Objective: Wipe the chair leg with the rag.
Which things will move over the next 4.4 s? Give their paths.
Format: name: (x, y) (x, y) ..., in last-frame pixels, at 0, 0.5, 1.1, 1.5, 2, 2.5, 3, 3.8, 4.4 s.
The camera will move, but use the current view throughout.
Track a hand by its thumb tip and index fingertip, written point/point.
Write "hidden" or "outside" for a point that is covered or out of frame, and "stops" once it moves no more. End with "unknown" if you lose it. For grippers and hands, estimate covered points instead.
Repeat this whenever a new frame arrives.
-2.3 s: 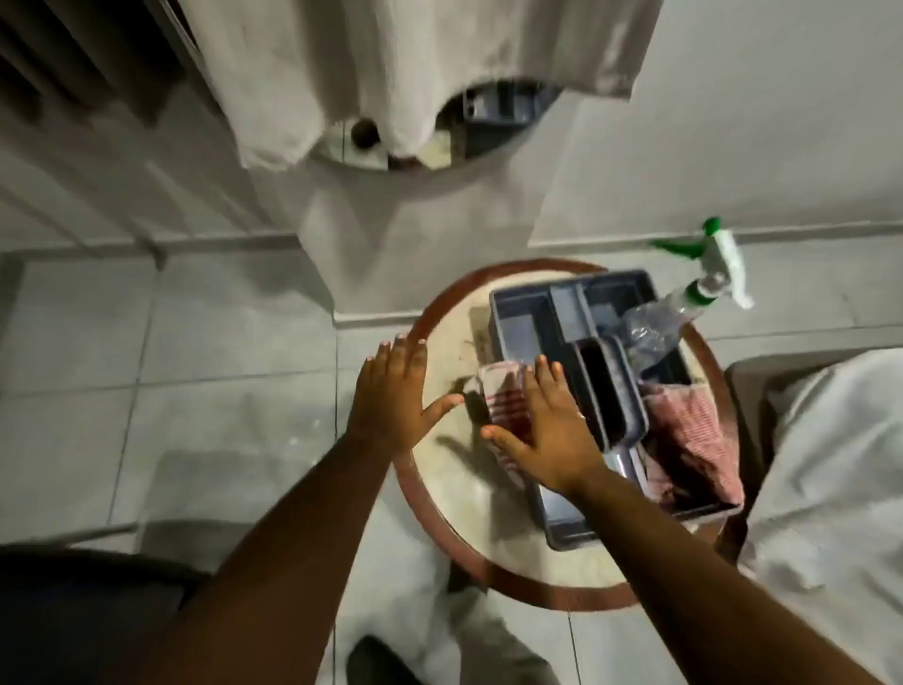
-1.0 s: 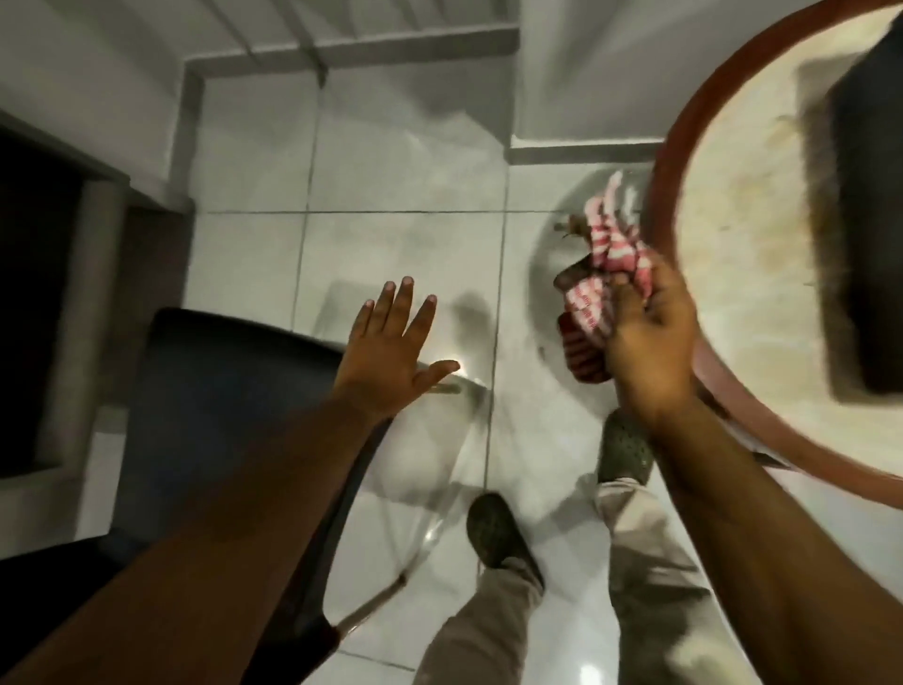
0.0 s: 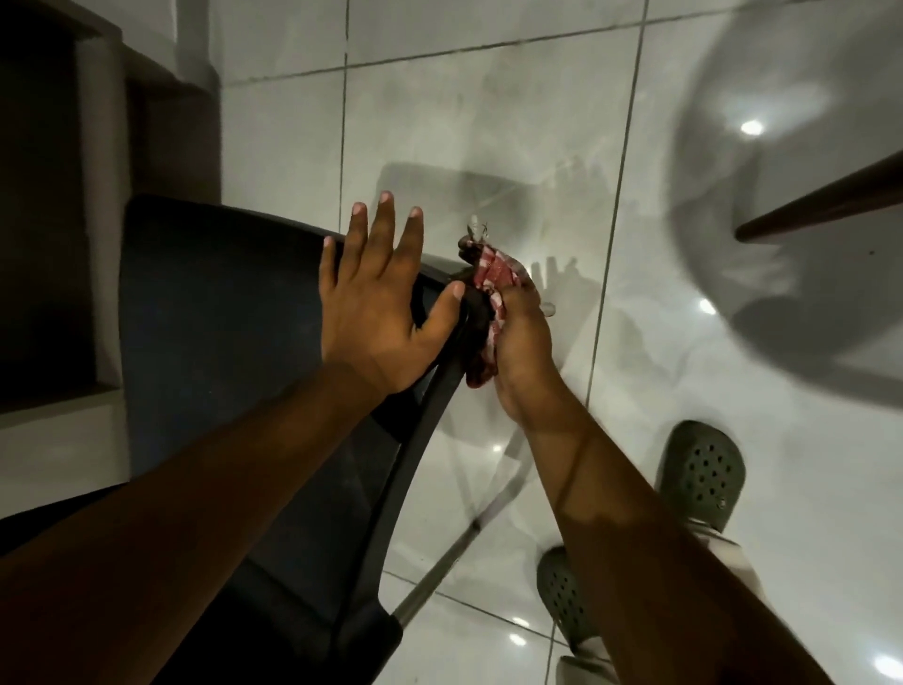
red and white striped rag: (490, 294) (511, 293) (487, 281) (510, 290) (532, 287) (492, 277) (533, 303) (538, 357) (405, 571)
left hand: (453, 282)/(412, 205) (454, 278)/(404, 200) (451, 285)/(413, 215) (460, 289)/(426, 217) (454, 289)/(422, 223) (462, 285)/(425, 219) (468, 287)/(427, 230) (417, 480)/(372, 370) (377, 568)/(343, 495)
right hand: (500, 276)/(481, 278) (518, 279)/(500, 280) (486, 274)/(491, 269) (517, 279)/(512, 277) (545, 273)/(550, 263) (485, 277)/(490, 270) (540, 273)/(564, 267) (548, 327)/(530, 320) (402, 574)/(399, 572)

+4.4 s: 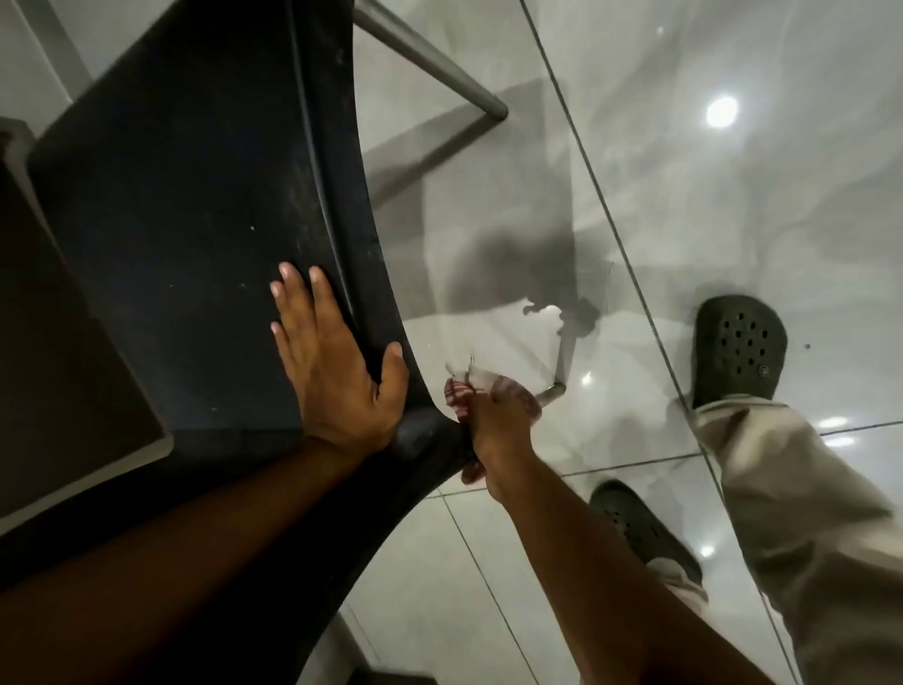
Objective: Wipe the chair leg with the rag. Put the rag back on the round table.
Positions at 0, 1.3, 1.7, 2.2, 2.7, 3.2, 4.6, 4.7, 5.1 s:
red and white striped rag: (473, 398) (475, 400) (515, 385) (524, 385) (500, 393) (534, 379) hidden hidden hidden
right hand: (465, 392)/(467, 403) (470, 385)/(475, 413) (513, 373)/(509, 382) (523, 376)/(514, 379) (498, 395)/(490, 387) (536, 372)/(524, 375) unknown

